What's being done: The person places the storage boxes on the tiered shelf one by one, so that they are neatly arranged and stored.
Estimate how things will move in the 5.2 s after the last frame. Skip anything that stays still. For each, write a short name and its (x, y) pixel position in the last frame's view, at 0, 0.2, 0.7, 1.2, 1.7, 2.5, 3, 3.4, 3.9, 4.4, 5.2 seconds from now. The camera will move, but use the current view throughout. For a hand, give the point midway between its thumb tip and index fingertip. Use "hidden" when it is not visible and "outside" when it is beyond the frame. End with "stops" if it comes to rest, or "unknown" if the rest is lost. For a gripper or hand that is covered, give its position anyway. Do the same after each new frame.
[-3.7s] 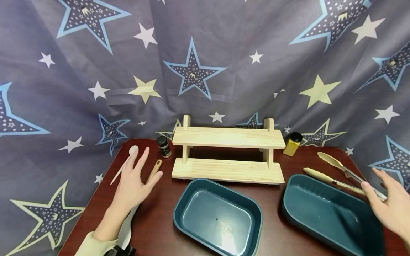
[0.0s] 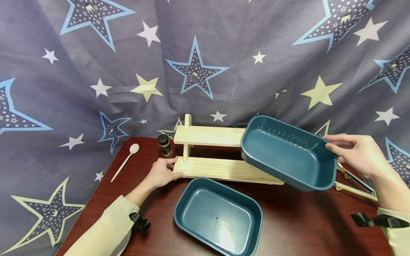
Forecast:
teal plastic storage box: (289, 153) (278, 147) (251, 138) (237, 134) (235, 132) stops
right hand: (318, 141) (307, 137) (280, 128) (265, 125) (263, 121) (264, 125) (263, 123) (261, 130) stops

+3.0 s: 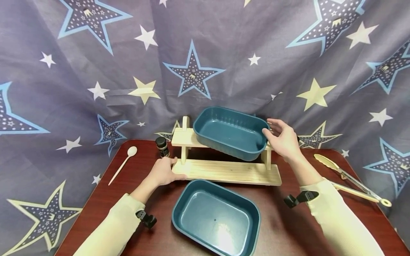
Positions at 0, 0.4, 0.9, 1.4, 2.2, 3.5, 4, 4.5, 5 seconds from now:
right hand: (260, 124) (258, 132) (258, 131) (257, 132) (258, 133) (258, 131) (260, 129) stops

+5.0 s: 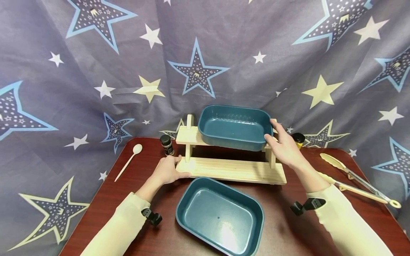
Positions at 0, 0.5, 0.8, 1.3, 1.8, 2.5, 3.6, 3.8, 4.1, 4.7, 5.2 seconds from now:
right hand: (263, 126) (263, 126) (264, 125) (264, 124) (263, 125) (272, 135) (258, 187) (254, 193) (250, 199) (249, 204) (250, 203)

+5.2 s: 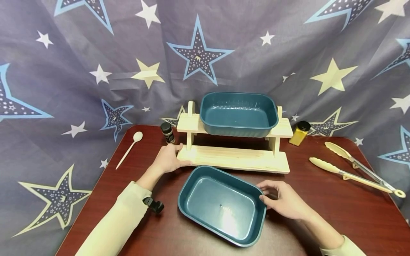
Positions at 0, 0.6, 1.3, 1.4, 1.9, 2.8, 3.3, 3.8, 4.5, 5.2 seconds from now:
teal plastic storage box: (222, 206) (232, 201) (239, 176) (239, 173) (235, 166) (232, 163) stops
right hand: (252, 194) (260, 183) (269, 163) (269, 162) (264, 155) (261, 151) stops

